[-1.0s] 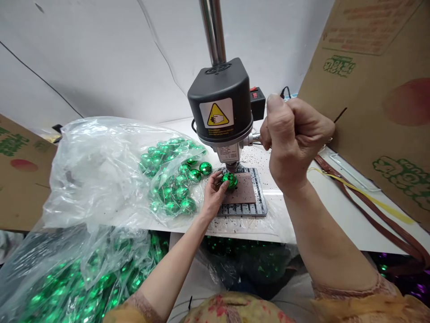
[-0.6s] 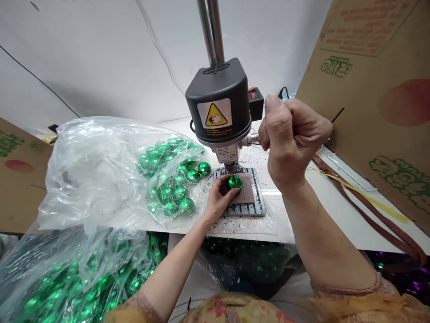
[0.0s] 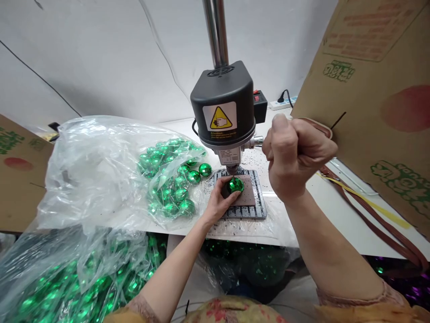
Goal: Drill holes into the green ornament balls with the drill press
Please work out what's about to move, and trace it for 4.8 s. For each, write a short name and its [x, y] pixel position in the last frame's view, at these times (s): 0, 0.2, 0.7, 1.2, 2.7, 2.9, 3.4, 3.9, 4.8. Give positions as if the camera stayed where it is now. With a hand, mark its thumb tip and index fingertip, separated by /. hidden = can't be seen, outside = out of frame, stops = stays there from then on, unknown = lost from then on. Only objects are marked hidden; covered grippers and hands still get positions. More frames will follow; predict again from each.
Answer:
green ornament ball: [236, 186] [235, 185] [236, 186] [236, 186] [237, 258] hidden hidden hidden hidden
green ornament ball: [205, 170] [205, 170] [205, 170] [205, 170] [205, 170] [197, 172] [215, 171] [231, 183] [234, 186]
left hand: [239, 192]/[232, 179] [240, 192]/[233, 179] [239, 192]/[233, 180] [240, 192]/[233, 180] [241, 264]/[246, 254] [212, 185]/[213, 174] [219, 169]/[216, 162] [233, 185]/[229, 174] [241, 193]/[233, 179]
right hand: [276, 118]/[275, 159] [278, 131]/[279, 168] [275, 148]/[287, 176] [268, 163]/[289, 185] [270, 79]/[274, 121] [273, 76]/[274, 123] [274, 75]/[274, 123] [270, 74]/[276, 125] [277, 129]/[280, 166]

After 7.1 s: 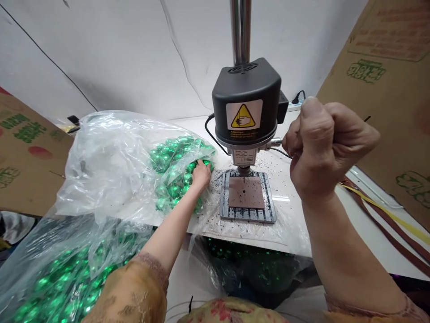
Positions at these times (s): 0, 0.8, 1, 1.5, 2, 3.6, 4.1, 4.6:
green ornament ball: [206, 165] [242, 183] [244, 185] [249, 187] [249, 187] [258, 260] hidden hidden
green ornament ball: hidden [214, 171] [214, 171] [214, 171] [214, 171] [214, 171] [209, 172] [226, 175]
left hand: [210, 163]/[207, 161] [241, 188]/[237, 175] [245, 192]/[240, 176] [250, 194]/[244, 177] [250, 194]/[244, 178] [252, 269]/[260, 260] [216, 178]/[217, 171] [223, 167]/[220, 164]
right hand: [308, 102]/[306, 149] [308, 103]/[301, 151] [309, 102]/[299, 152] [303, 103]/[303, 151] [303, 141]/[308, 175] [305, 94]/[308, 143] [308, 100]/[305, 147] [306, 102]/[306, 151]

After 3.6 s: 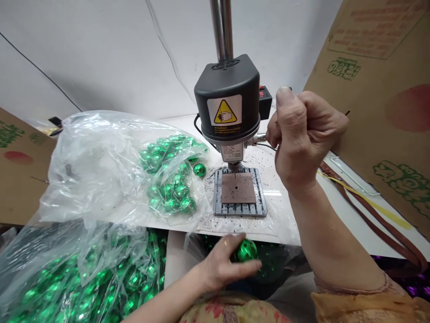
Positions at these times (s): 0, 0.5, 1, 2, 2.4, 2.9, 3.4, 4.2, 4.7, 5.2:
green ornament ball: [200, 170] [199, 170] [215, 172] [238, 182] [238, 182] [238, 182] [237, 181] [237, 183] [239, 257] hidden
clear plastic bag with a few green balls: [124, 168] [124, 168] [124, 168] [124, 168] [124, 168] [124, 168] [124, 168] [124, 168] [124, 168] [119, 175]
left hand: [245, 262]/[252, 253] [208, 176]/[209, 170] [214, 165]/[212, 162] [241, 190]/[235, 174] [243, 190]/[236, 174] [244, 190]/[237, 174] [243, 189]/[237, 174] [243, 189]/[234, 175] [242, 260]/[251, 255] [167, 209]/[146, 205]
right hand: [279, 89]/[286, 137] [281, 95]/[284, 140] [281, 97]/[285, 144] [280, 96]/[282, 144] [281, 106]/[282, 150] [281, 137]/[290, 169] [277, 152]/[293, 177] [279, 119]/[282, 156] [280, 86]/[281, 135] [281, 90]/[282, 135]

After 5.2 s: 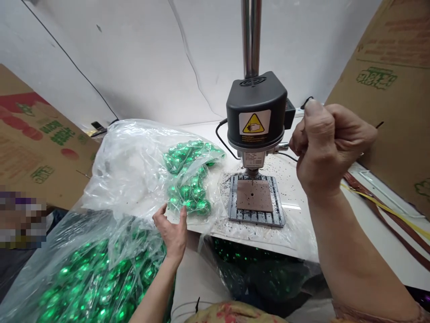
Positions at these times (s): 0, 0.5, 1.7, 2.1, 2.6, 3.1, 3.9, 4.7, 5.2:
green ornament ball: hidden hidden hidden [236, 183] [238, 187] [238, 195] [247, 184] [252, 189] [254, 189]
left hand: [186, 207]/[168, 201] [189, 184]/[188, 180] unknown
right hand: [310, 104]/[308, 144] [311, 106]/[308, 147] [313, 109]/[311, 153] [311, 110]/[306, 152] [313, 111]/[308, 151] [309, 111]/[314, 153] [312, 111]/[312, 152] [309, 119]/[314, 157] [308, 146]/[312, 177]

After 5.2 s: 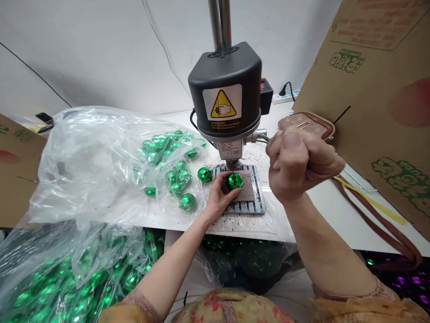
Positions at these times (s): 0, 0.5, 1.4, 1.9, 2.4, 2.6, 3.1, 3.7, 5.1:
green ornament ball: [235, 181] [235, 182] [231, 182] [216, 191] [216, 201] [216, 204] [215, 207] [219, 210] [215, 212]
drill press feed lever: [265, 138] [264, 139] [264, 132] [262, 132] [261, 134] [261, 135] [260, 134] [262, 132] [263, 129]
left hand: [240, 188]/[233, 173] [240, 188]/[234, 174] [237, 188]/[227, 175] [223, 199]/[214, 188] [224, 212]/[206, 209] [223, 214]/[206, 209] [223, 218]/[213, 209] [229, 221]/[212, 216] [225, 222]/[214, 221]
right hand: [285, 134]/[290, 168] [278, 153]/[295, 179] [275, 70]/[289, 123] [290, 58]/[286, 116] [292, 59]/[288, 119] [291, 62]/[288, 120] [294, 61]/[286, 121] [295, 62]/[286, 120] [298, 63]/[290, 121]

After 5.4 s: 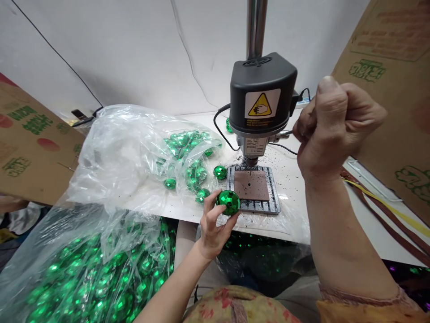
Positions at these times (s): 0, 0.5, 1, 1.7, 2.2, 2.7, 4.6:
green ornament ball: [228, 203] [229, 206] [229, 211] [231, 218] hidden hidden hidden
drill press feed lever: [291, 133] [291, 133] [290, 134] [287, 137] [287, 139] [288, 142] [282, 148]
left hand: [236, 212]/[227, 209] [235, 215]/[231, 208] [237, 220]/[229, 212] [239, 228]/[229, 217] [240, 267]/[235, 250] [244, 255]/[242, 247] [180, 266]/[190, 256]
right hand: [329, 78]/[320, 127] [331, 78]/[316, 127] [331, 79]/[320, 128] [329, 82]/[317, 130] [333, 81]/[324, 127] [340, 80]/[325, 131] [316, 104]/[320, 144]

